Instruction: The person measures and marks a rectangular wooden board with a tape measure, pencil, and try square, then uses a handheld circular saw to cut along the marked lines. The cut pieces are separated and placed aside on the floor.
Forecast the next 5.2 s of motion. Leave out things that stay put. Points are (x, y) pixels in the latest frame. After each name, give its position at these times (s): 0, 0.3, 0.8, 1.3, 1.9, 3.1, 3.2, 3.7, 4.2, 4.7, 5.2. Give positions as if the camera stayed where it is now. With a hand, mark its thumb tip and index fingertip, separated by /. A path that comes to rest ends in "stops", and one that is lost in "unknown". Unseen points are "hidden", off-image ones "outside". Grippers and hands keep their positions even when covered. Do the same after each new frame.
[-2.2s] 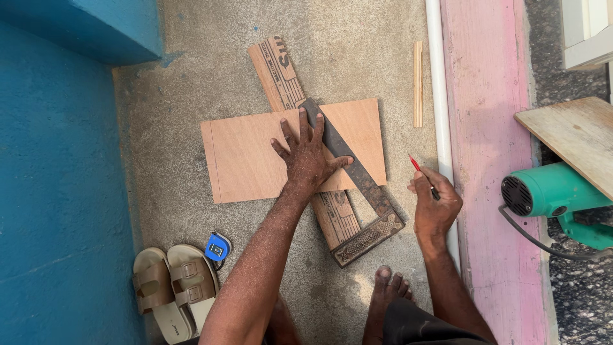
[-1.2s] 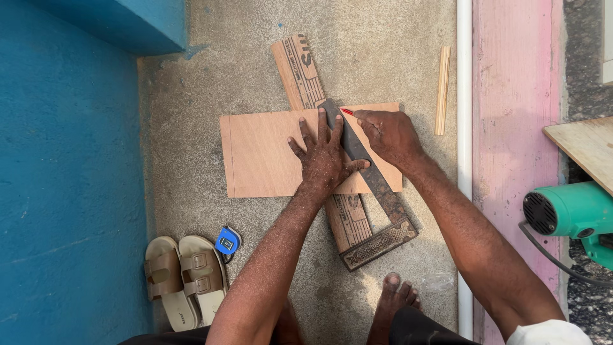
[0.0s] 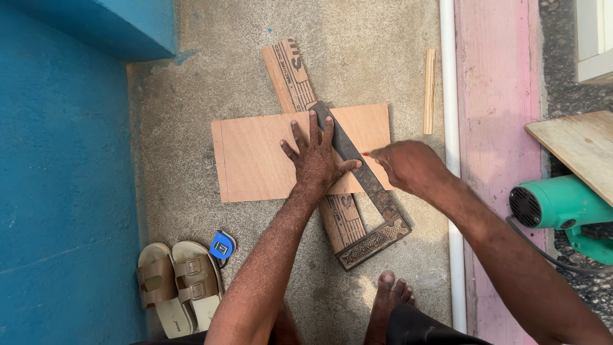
red pencil: (370, 154) (406, 195) (345, 120) (419, 192) (380, 233) (351, 217) (378, 200) (413, 154) (450, 174) (414, 178) (412, 171)
metal try square: (371, 184) (371, 185) (370, 184) (373, 185) (351, 249) (359, 265) stops
blue tape measure: (222, 246) (222, 246) (222, 246) (222, 246) (222, 246) (326, 233) (306, 210) (271, 110) (298, 161) (283, 201) (286, 197)
left hand: (361, 168)/(327, 122) (361, 167)/(328, 120) (362, 168)/(328, 120) (364, 164)/(330, 116) (216, 193)/(207, 171) (331, 240)/(339, 195) (312, 214)/(313, 196) (288, 111)/(284, 109) (308, 165)/(303, 163) (295, 201)/(287, 197) (298, 197)/(289, 193)
right hand: (380, 161)/(373, 157) (418, 189)/(406, 187) (358, 130)/(349, 123) (411, 214)/(414, 200) (386, 269)/(382, 244) (354, 236)/(351, 223) (378, 220)/(380, 210) (382, 169)/(403, 155) (424, 187)/(434, 172) (395, 196)/(398, 185) (394, 192)/(396, 182)

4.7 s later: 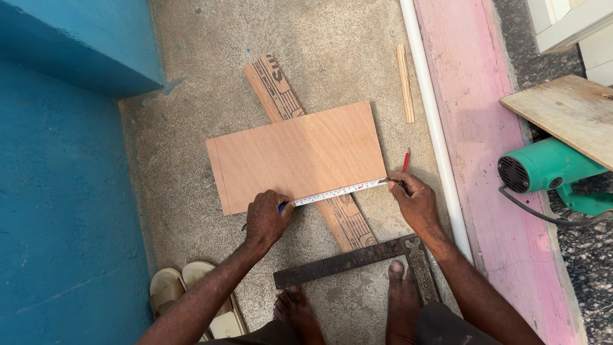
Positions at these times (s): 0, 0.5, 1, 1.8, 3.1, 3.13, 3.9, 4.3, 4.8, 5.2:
red pencil: (405, 166) (402, 160) (402, 160) (401, 160) (379, 71) (373, 69) (366, 71) (361, 116) (352, 116) (349, 116)
blue tape measure: (283, 206) (284, 202) (284, 202) (283, 202) (267, 125) (268, 124) (273, 124) stops
left hand: (295, 207)/(287, 204) (297, 202)/(288, 199) (297, 201)/(289, 198) (297, 202)/(289, 199) (283, 131)/(279, 131) (283, 131)/(279, 130) (287, 131)/(283, 132) stops
right hand: (390, 186)/(392, 176) (389, 182)/(390, 173) (388, 182)/(389, 173) (388, 183)/(389, 174) (369, 111)/(368, 90) (365, 106)/(364, 86) (361, 89)/(361, 85) (355, 114)/(364, 119) (339, 119)/(335, 114) (335, 117)/(333, 115)

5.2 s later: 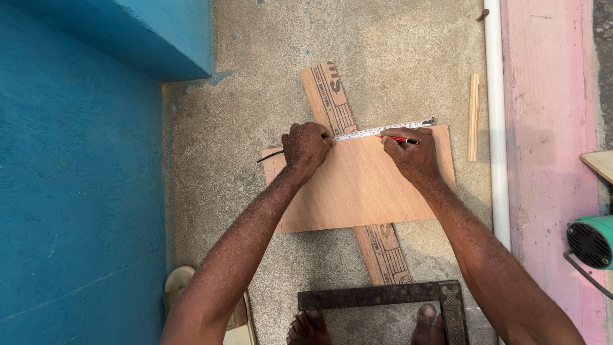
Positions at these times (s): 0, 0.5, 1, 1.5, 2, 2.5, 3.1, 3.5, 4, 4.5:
red pencil: (400, 140) (401, 139) (432, 135) (467, 147) (453, 144) (453, 144) (503, 159) (499, 223) (425, 225) (408, 221)
blue tape measure: (324, 138) (323, 137) (324, 138) (342, 133) (332, 131) (333, 132) (339, 165) (346, 209) stops
left hand: (333, 142)/(329, 144) (334, 142)/(329, 144) (332, 142)/(327, 142) (348, 138)/(342, 140) (341, 135)/(336, 138) (341, 136)/(334, 138) (351, 172)/(345, 170) (356, 213)/(349, 212) stops
right hand: (385, 139)/(382, 136) (383, 140)/(381, 137) (417, 128)/(414, 118) (449, 134)/(454, 125) (439, 134)/(445, 123) (439, 133)/(444, 123) (488, 147)/(496, 133) (509, 214)/(483, 207) (409, 225)/(406, 216) (395, 223)/(392, 213)

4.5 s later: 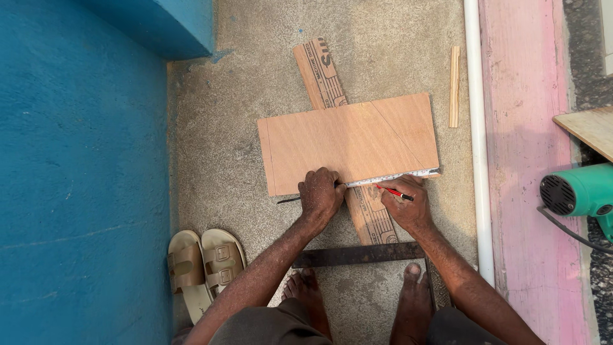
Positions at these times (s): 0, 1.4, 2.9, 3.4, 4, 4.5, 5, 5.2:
red pencil: (396, 193) (397, 192) (444, 197) (430, 248) (414, 199) (464, 206) (446, 157) (445, 171)
metal try square: (381, 252) (381, 252) (381, 252) (383, 254) (380, 155) (346, 188) (363, 146) (359, 147)
blue tape measure: (337, 184) (339, 183) (317, 172) (268, 256) stops
left hand: (344, 189)/(337, 183) (346, 188)/(338, 183) (330, 177)/(325, 177) (271, 204)/(258, 200) (340, 233)/(327, 197) (295, 135)/(305, 126) (336, 115)/(329, 93) (341, 111)/(341, 90)
right hand: (384, 195)/(381, 186) (384, 194)/(383, 186) (421, 194)/(413, 197) (419, 266)/(426, 249) (393, 197)/(397, 199) (440, 197)/(436, 196) (425, 155)/(443, 154) (423, 166)/(435, 169)

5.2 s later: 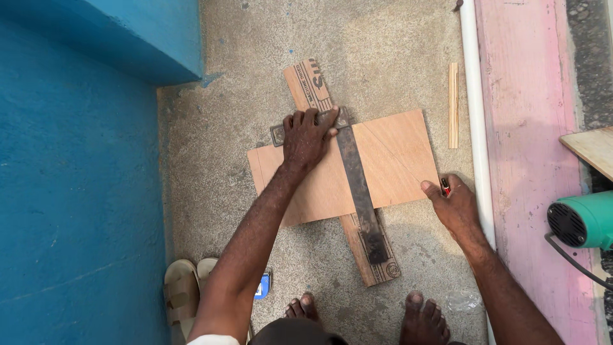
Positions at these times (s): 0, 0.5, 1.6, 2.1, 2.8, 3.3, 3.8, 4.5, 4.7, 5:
rectangular plywood board: (345, 168) (346, 169) (347, 172) (347, 172) (347, 172) (347, 172) (347, 172) (351, 172) (357, 170) (360, 170)
red pencil: (445, 188) (449, 187) (466, 173) (371, 134) (411, 233) (351, 128) (406, 229) (460, 147) (479, 146) (477, 149)
left hand: (335, 130)/(336, 108) (336, 130)/(337, 113) (346, 143)/(331, 117) (349, 143)/(333, 116) (348, 145)/(334, 118) (346, 146)/(333, 118) (353, 141)/(337, 115) (340, 132)/(328, 108) (344, 128)/(338, 106) (337, 130)/(334, 110)
right hand: (423, 183)/(436, 185) (425, 184)/(436, 186) (448, 167)/(454, 178) (366, 139)/(367, 130) (413, 233)/(401, 222) (359, 143)/(356, 127) (433, 234)/(407, 224) (434, 181)/(455, 153) (442, 180)/(472, 151) (443, 180)/(471, 154)

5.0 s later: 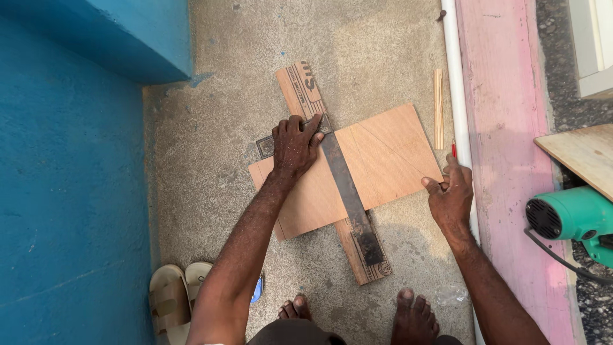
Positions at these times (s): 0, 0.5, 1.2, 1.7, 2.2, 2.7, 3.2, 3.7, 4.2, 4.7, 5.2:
rectangular plywood board: (346, 172) (345, 174) (345, 174) (345, 174) (345, 174) (346, 171) (331, 170) (320, 152) (316, 143) stops
red pencil: (454, 151) (476, 165) hidden hidden hidden (451, 165) (414, 195) (401, 186) (398, 175) (359, 241) (424, 194)
metal try square: (342, 176) (346, 177) (345, 177) (343, 177) (344, 179) (290, 191) (206, 181) (225, 227) (229, 222) stops
blue tape measure: (258, 289) (258, 289) (258, 289) (258, 289) (258, 289) (258, 289) (258, 289) (258, 289) (258, 289) (288, 281) (317, 223)
left hand: (324, 133)/(321, 113) (327, 134)/(326, 117) (324, 135)/(322, 118) (321, 137)/(320, 121) (322, 136)/(319, 118) (266, 158)/(251, 132) (168, 180)/(139, 176) (189, 211)/(169, 197) (244, 262)/(233, 254) (295, 294)/(291, 264) (326, 227)/(321, 223)
right hand: (423, 180)/(449, 156) (460, 181)/(472, 168) (396, 295)/(409, 292) (392, 295)/(405, 291) (428, 268)/(430, 264) (434, 172)/(440, 170) (401, 193)/(402, 206) (389, 183)/(389, 196) (385, 173)/(385, 185) (348, 245)/(344, 237) (401, 202)/(402, 204)

